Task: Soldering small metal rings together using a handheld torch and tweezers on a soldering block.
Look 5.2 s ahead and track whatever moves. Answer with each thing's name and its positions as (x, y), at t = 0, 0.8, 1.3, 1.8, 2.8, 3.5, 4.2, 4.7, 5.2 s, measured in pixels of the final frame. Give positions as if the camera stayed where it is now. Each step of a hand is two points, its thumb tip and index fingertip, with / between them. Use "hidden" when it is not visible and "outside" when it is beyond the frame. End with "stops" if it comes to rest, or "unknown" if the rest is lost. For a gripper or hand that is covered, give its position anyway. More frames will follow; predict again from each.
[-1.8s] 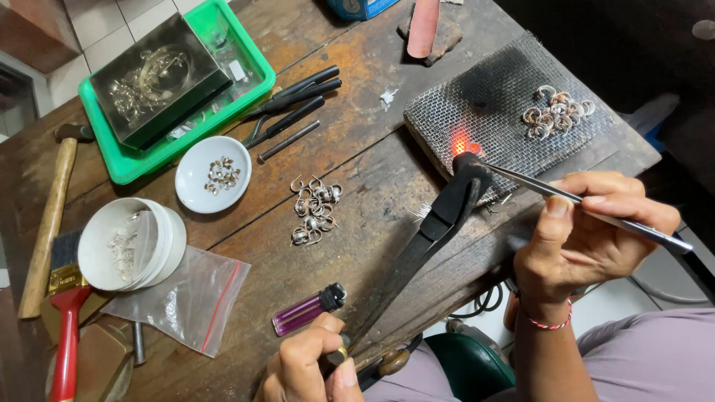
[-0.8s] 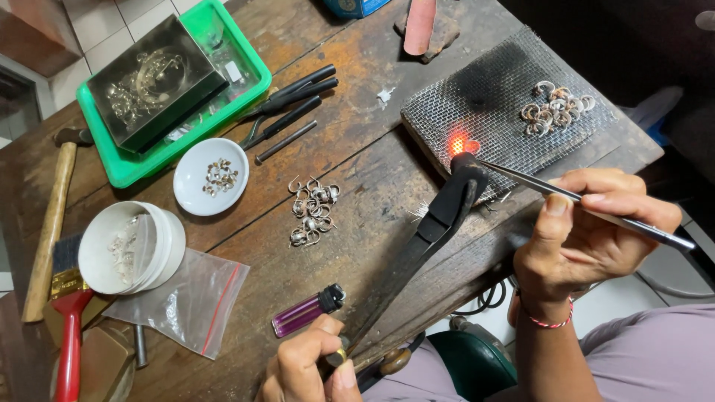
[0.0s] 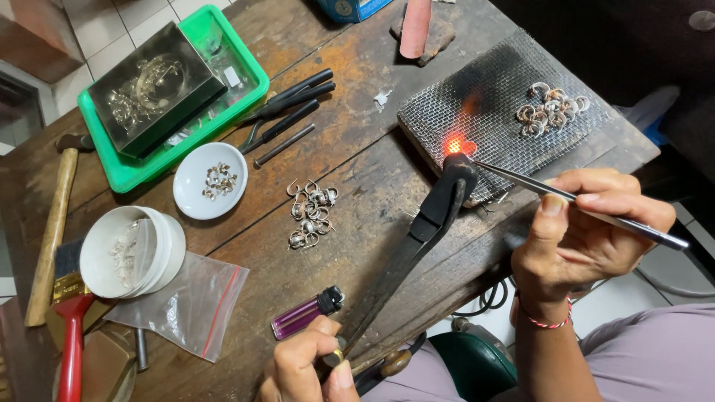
black handheld gas torch: (406, 258) (324, 238) (362, 239) (366, 235) (363, 235) (360, 239) (359, 239) (362, 240) (353, 231)
long steel tweezers: (579, 201) (584, 209) (495, 243) (578, 238) (569, 180) (671, 137) (658, 118) (639, 177) (391, 249)
small silver ring: (467, 147) (467, 147) (467, 147) (467, 147) (468, 145) (536, 92) stops
left hand: (340, 361)/(324, 341) (298, 373)/(278, 364) (302, 368)/(285, 350) (309, 363)/(295, 347) (313, 355)/(294, 344) (314, 348)/(313, 360) (320, 348)/(298, 339) (318, 357)/(296, 340) (307, 382)/(283, 346)
right hand: (559, 194)/(593, 206) (566, 200)/(606, 216) (478, 242)/(496, 247) (539, 224)/(576, 234) (547, 169)/(570, 178) (653, 122)/(680, 140) (644, 109)/(663, 117) (638, 178)/(665, 194) (379, 253)/(383, 245)

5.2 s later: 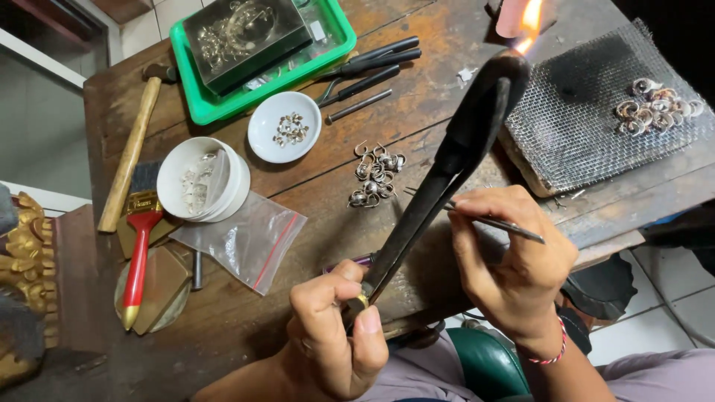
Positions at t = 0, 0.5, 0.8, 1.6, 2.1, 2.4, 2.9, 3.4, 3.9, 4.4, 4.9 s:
black handheld gas torch: (436, 190) (445, 183) (446, 187) (444, 189) (440, 207) (451, 211) (448, 207) (452, 207) (458, 219) stops
long steel tweezers: (471, 213) (474, 216) (464, 219) (480, 254) (651, 217) (662, 191) (701, 168) outside (699, 112) outside (712, 180)
small silver ring: hidden (397, 212) (395, 213) hidden hidden (559, 136) (563, 130) (577, 119) (553, 120) (557, 128) (557, 128)
left hand: (368, 322)/(348, 286) (369, 319)/(349, 287) (369, 317)/(352, 286) (369, 318)/(352, 284) (368, 324)/(352, 291) (378, 320)/(366, 290) (381, 310)/(362, 286) (382, 311)/(363, 286) (385, 315)/(369, 290) (381, 311)/(367, 292) (385, 309)/(372, 290)
right hand: (457, 216)/(465, 208) (459, 214)/(465, 209) (450, 220)/(457, 213) (478, 265)/(468, 259) (646, 198)/(629, 222) (652, 193)/(630, 194) (676, 155)/(693, 153) (692, 126)/outside (667, 111)/(699, 106) outside (694, 169)/outside

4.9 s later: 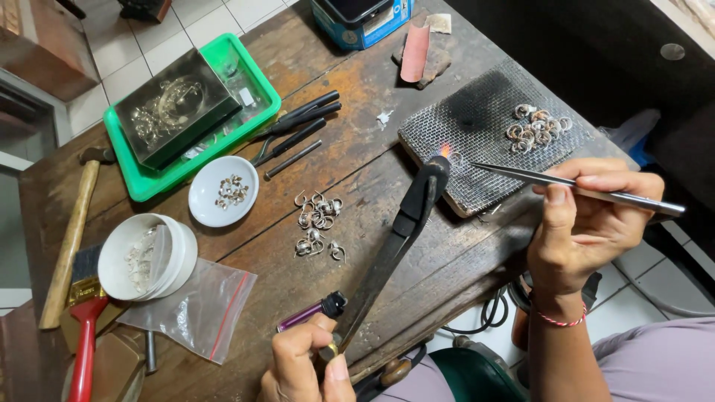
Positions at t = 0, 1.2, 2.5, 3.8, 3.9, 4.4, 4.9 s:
black handheld gas torch: (391, 254) (398, 255) (367, 254) (407, 262) (396, 258) (397, 258) (403, 262)
long steel tweezers: (578, 188) (561, 188) (595, 188) (566, 192) stops
left hand: (336, 354)/(323, 337) (340, 355)/(325, 338) (322, 360)/(304, 343) (342, 364)/(330, 342) (336, 358)/(323, 339) (336, 359)/(323, 343) (342, 358)/(329, 341)
right hand: (562, 181)/(592, 188) (543, 182)/(573, 189) (585, 183)/(609, 190) (548, 183)/(579, 193) stops

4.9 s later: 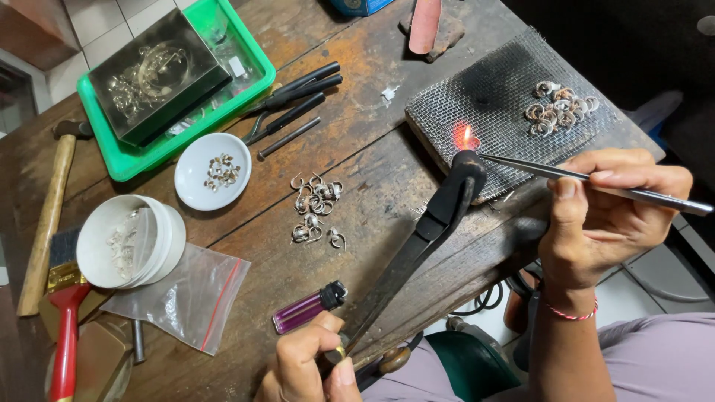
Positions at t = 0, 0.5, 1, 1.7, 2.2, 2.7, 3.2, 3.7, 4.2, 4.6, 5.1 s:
black handheld gas torch: (410, 254) (373, 241) (408, 255) (407, 252) (409, 252) (409, 252) (411, 253) (328, 240) (369, 239) (373, 235) (371, 241)
long steel tweezers: (593, 182) (595, 181) (593, 182) (592, 183) (590, 181) (590, 182) (591, 181) (591, 185) (502, 241) (516, 240) (593, 169)
left hand: (344, 357)/(329, 337) (322, 355)/(306, 338) (340, 356)/(327, 341) (342, 356)/(327, 337) (342, 355)/(328, 338) (340, 355)/(328, 339) (341, 356)/(328, 339) (304, 368)/(281, 382) (299, 370)/(285, 349) (309, 359)/(293, 347) (329, 362)/(300, 352)
right hand: (572, 170)/(609, 182) (573, 169)/(607, 180) (571, 170)/(606, 184) (572, 171)/(606, 182) (572, 170)/(608, 183) (571, 170)/(604, 184) (573, 169)/(607, 183) (585, 175)/(618, 190) (482, 233)/(507, 243) (498, 233)/(525, 240) (572, 165)/(604, 167)

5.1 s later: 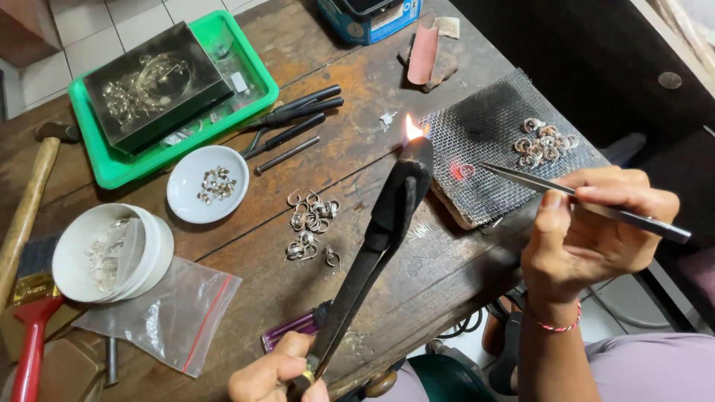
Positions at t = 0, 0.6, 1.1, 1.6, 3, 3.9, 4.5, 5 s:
black handheld gas torch: (369, 259) (373, 260) (373, 259) (363, 256) (368, 241) (368, 240) (369, 239) (378, 260)
long steel tweezers: (583, 199) (565, 199) (578, 194) (653, 164) (557, 179) (388, 275) (371, 300) (493, 238)
small silver ring: (467, 170) (465, 168) (471, 164) (537, 121) (527, 126) hidden hidden hidden
small silver ring: (332, 259) (332, 259) (332, 259) (332, 259) (332, 259) (327, 256) (314, 257) (394, 210)
left hand: (324, 382)/(294, 371) (321, 373)/(294, 368) (323, 372)/(300, 368) (303, 368)/(308, 374) (317, 382)/(296, 348) (315, 384)/(294, 353) (315, 386)/(294, 355) (313, 399)/(301, 371)
right hand: (563, 195)/(594, 198) (546, 188)/(569, 198) (560, 188)/(592, 194) (651, 156)/(674, 172) (586, 208)/(578, 208) (378, 276)/(391, 270) (369, 310)/(370, 303) (490, 229)/(483, 238)

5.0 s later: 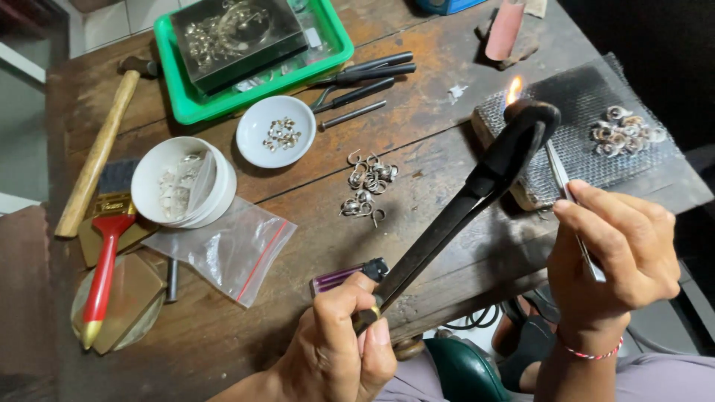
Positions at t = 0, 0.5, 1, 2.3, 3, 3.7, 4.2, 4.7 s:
black handheld gas torch: (456, 212) (461, 215) (449, 210) (455, 226) (459, 228) (456, 231) (458, 232) (439, 220)
long steel tweezers: (573, 209) (574, 228) (486, 249) (665, 195) (667, 196) (693, 194) (669, 195) (697, 196)
small silver ring: (465, 176) (548, 144) stops
left hand: (377, 330)/(368, 304) (387, 323)/(372, 295) (382, 321)/(366, 293) (391, 312)/(371, 303) (393, 314)/(373, 303) (392, 316)/(377, 302) stops
right hand: (572, 200)/(561, 209) (571, 215)/(564, 230) (476, 246)/(482, 246) (649, 185)/(682, 197) (650, 184)/(682, 200) (685, 186)/(711, 199) (650, 182)/(680, 199) (685, 188)/(709, 202)

